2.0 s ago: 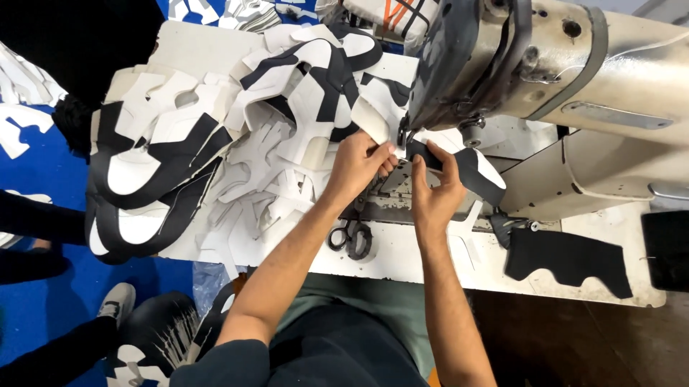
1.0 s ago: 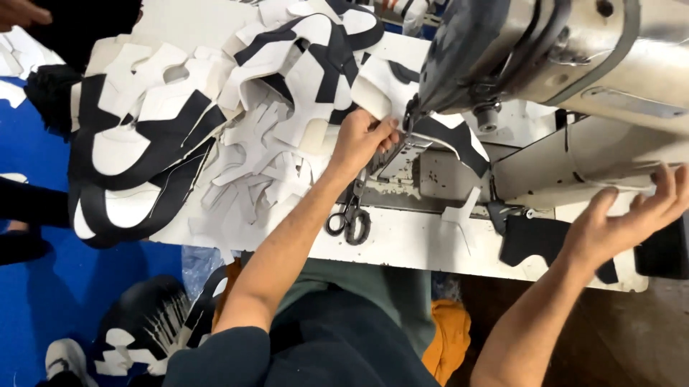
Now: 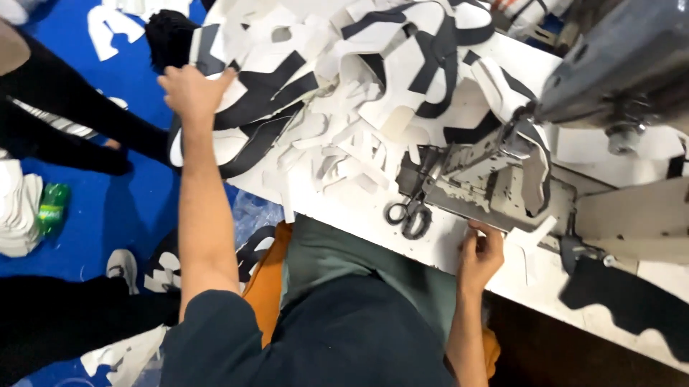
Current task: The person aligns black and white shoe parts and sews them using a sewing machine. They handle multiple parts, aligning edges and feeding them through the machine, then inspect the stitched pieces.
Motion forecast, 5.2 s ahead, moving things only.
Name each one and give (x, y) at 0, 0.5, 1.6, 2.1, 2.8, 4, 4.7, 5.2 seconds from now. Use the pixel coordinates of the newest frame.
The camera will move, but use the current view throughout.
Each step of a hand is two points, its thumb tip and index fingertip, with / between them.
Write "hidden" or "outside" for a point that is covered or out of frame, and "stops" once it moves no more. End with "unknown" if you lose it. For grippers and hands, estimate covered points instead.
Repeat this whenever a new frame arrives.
black and white shoe upper: (256, 73) (251, 78) (447, 211) (449, 218) (449, 230) stops
white Y-shaped overlay piece: hidden hidden hidden (339, 136) (421, 217) (438, 204) (447, 206) (449, 205)
left hand: (235, 76)/(196, 74) (258, 94)/(190, 52) (299, 176)/(290, 167) (306, 167)/(300, 141) (392, 203)/(399, 206) (421, 204)/(424, 191) (425, 215)/(419, 213) (421, 213)/(419, 210)
right hand: (472, 231)/(472, 226) (453, 236)/(447, 229) (442, 228)/(447, 214) (455, 231)/(446, 221) (449, 234)/(446, 230) (452, 238)/(444, 232) (457, 243)/(453, 232) (454, 243)/(454, 233)

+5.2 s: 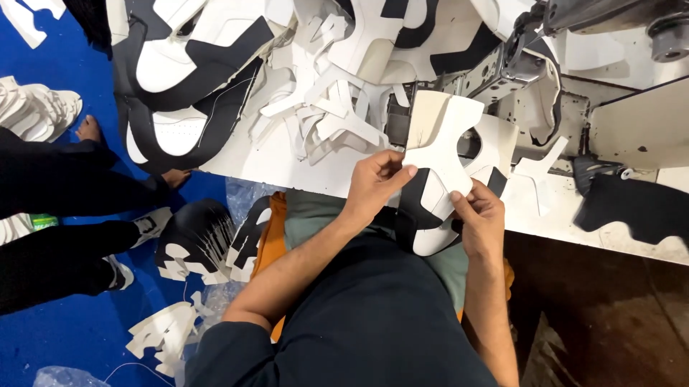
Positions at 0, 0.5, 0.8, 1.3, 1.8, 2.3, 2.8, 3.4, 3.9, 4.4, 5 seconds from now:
white Y-shaped overlay piece: (442, 153) (440, 152) (438, 151) (436, 151) (434, 153) (428, 153) (428, 152) (428, 151) (428, 151) stops
left hand: (412, 169)/(410, 166) (411, 169)/(408, 170) (410, 168)/(403, 172) (409, 168)/(404, 171) (428, 166)/(426, 153) (426, 168)/(425, 156) (424, 167)/(425, 156) (425, 166)/(425, 155) (426, 166)/(424, 156) (423, 166)/(422, 157) (410, 171)/(403, 171)
right hand: (454, 193)/(453, 181) (453, 192)/(452, 178) (453, 191)/(452, 178) (454, 190)/(451, 178) (451, 192)/(450, 181) (450, 198)/(444, 186) (451, 196)/(444, 194) (453, 194)/(445, 185) (463, 188)/(448, 185) (452, 192)/(449, 185) (453, 189)/(452, 180)

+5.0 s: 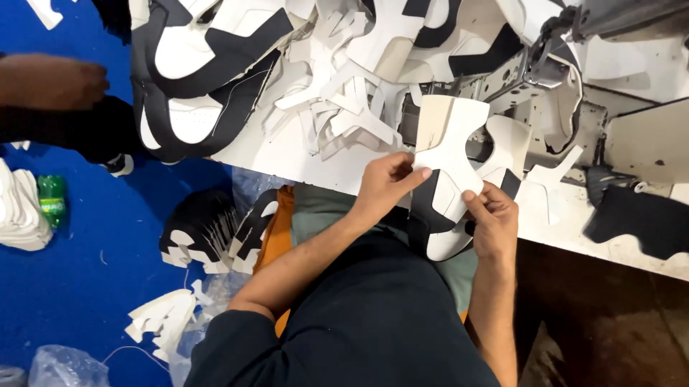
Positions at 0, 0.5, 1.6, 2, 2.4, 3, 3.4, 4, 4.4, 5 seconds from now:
black and white shoe upper: (458, 181) (463, 185) (461, 188) (480, 170) (497, 149) (500, 147) (505, 143) (512, 133) (522, 114) (495, 96)
white Y-shaped overlay piece: (450, 154) (445, 163) (442, 172) (477, 146) (499, 113) (502, 108) (513, 105) (522, 91) (529, 73) (529, 67)
left hand: (426, 172)/(418, 173) (431, 163)/(431, 155) (443, 140)/(440, 134) (494, 99)/(493, 93) (516, 62)/(515, 56) (521, 56)/(517, 52) (513, 90)/(503, 65) (513, 72)/(515, 59) (526, 42)/(517, 30) (537, 18)/(546, 3)
right hand: (466, 193)/(465, 184) (463, 200)/(464, 190) (459, 208)/(461, 199) (487, 190)/(489, 182) (508, 165)/(507, 158) (518, 157)/(519, 149) (523, 154)/(521, 147) (533, 141)/(531, 134) (541, 119)/(538, 119) (524, 102)/(514, 108)

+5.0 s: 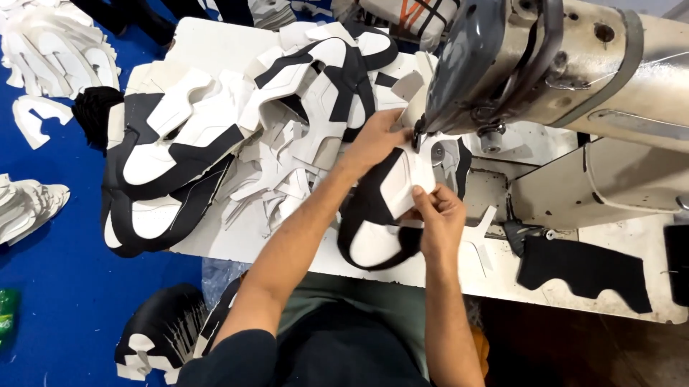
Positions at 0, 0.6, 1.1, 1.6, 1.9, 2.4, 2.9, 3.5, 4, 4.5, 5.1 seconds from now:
black and white shoe upper: (398, 183) (398, 187) (398, 192) (395, 188) (397, 191) (392, 186) (387, 179) (383, 172) (401, 166) (422, 180) (422, 174)
white Y-shaped overlay piece: (417, 161) (418, 164) (414, 167) (405, 165) (411, 164) (406, 155) (408, 148) (405, 134) (396, 127) (388, 137) (382, 135)
left hand: (415, 129)/(421, 119) (413, 165)/(397, 136) (414, 174)/(395, 154) (406, 166)/(389, 149) (409, 168)/(392, 151) (403, 166)/(393, 150) (401, 162)/(394, 139) (403, 156)/(399, 132) (404, 147)/(386, 128) (401, 170)/(381, 143) (400, 170)/(380, 143)
right hand: (416, 186)/(411, 191) (415, 185)/(410, 191) (415, 189)/(410, 195) (421, 205)/(410, 190) (418, 186)/(405, 194) (410, 182)/(401, 196) (410, 167)/(401, 181) (410, 160)/(394, 179) (426, 158)/(415, 170) (662, 200)/outside (620, 205)/(668, 190)

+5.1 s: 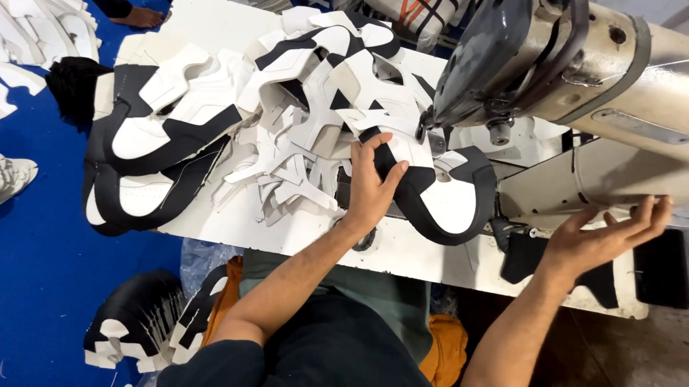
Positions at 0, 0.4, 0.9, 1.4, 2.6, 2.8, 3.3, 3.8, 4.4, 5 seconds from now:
black and white shoe upper: (377, 84) (377, 84) (383, 94) (252, 95) (248, 104) (243, 104) (272, 60) (325, 15) stops
black and white shoe upper: (424, 170) (422, 174) (422, 169) (422, 169) (422, 169) (422, 169) (422, 169) (441, 160) (429, 163) (429, 158)
white Y-shaped overlay piece: (396, 127) (391, 130) (376, 150) (376, 150) (376, 150) (376, 150) (376, 150) (414, 150) (423, 161) (424, 158)
black scissors: (362, 234) (362, 234) (362, 234) (345, 227) (316, 211) (311, 208) (369, 216) (412, 219) stops
left hand: (406, 164)/(388, 135) (371, 149)/(358, 127) (380, 117)/(380, 88) (295, 147)/(277, 128) (283, 149)/(274, 135) (279, 149)/(269, 135) (291, 77)/(278, 48) (396, 151)/(387, 144) (409, 181)/(403, 152) (411, 181)/(403, 154)
right hand: (599, 209)/(645, 198) (595, 224)/(634, 205) (405, 257)/(405, 251) (350, 235)/(369, 212) (313, 212)/(326, 207) (309, 210)/(321, 203) (371, 238)/(382, 217) (422, 216)/(451, 190) (435, 185)/(444, 162) (436, 180)/(443, 157)

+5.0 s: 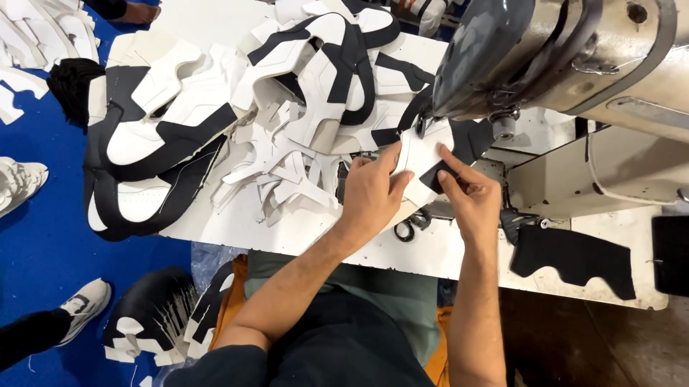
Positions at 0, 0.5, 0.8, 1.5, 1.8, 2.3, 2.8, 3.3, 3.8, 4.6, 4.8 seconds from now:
black and white shoe upper: (431, 151) (431, 146) (431, 144) (432, 138) (431, 139) (435, 137) (465, 152) (461, 144) (451, 138) (442, 125) (439, 121)
white Y-shaped overlay piece: (422, 153) (427, 148) (426, 147) (425, 142) (423, 143) (422, 139) (424, 131) (421, 121) (412, 115) (413, 100) (406, 99)
left hand: (412, 176)/(403, 148) (418, 160)/(410, 134) (416, 170)/(404, 138) (414, 166)/(405, 137) (417, 159)/(407, 131) (415, 140)/(412, 118) (418, 110)/(433, 87) (424, 154)/(420, 148) (411, 140)/(413, 147) (414, 123)/(411, 137) (410, 128)/(406, 142)
right hand: (439, 173)/(446, 148) (445, 157)/(448, 138) (448, 156)/(450, 137) (446, 150)/(449, 131) (448, 146)/(448, 131) (451, 140)/(450, 125) (445, 162)/(459, 138) (445, 161)/(457, 138) (443, 156)/(456, 132) (639, 210)/(660, 193) (609, 204)/(663, 200)

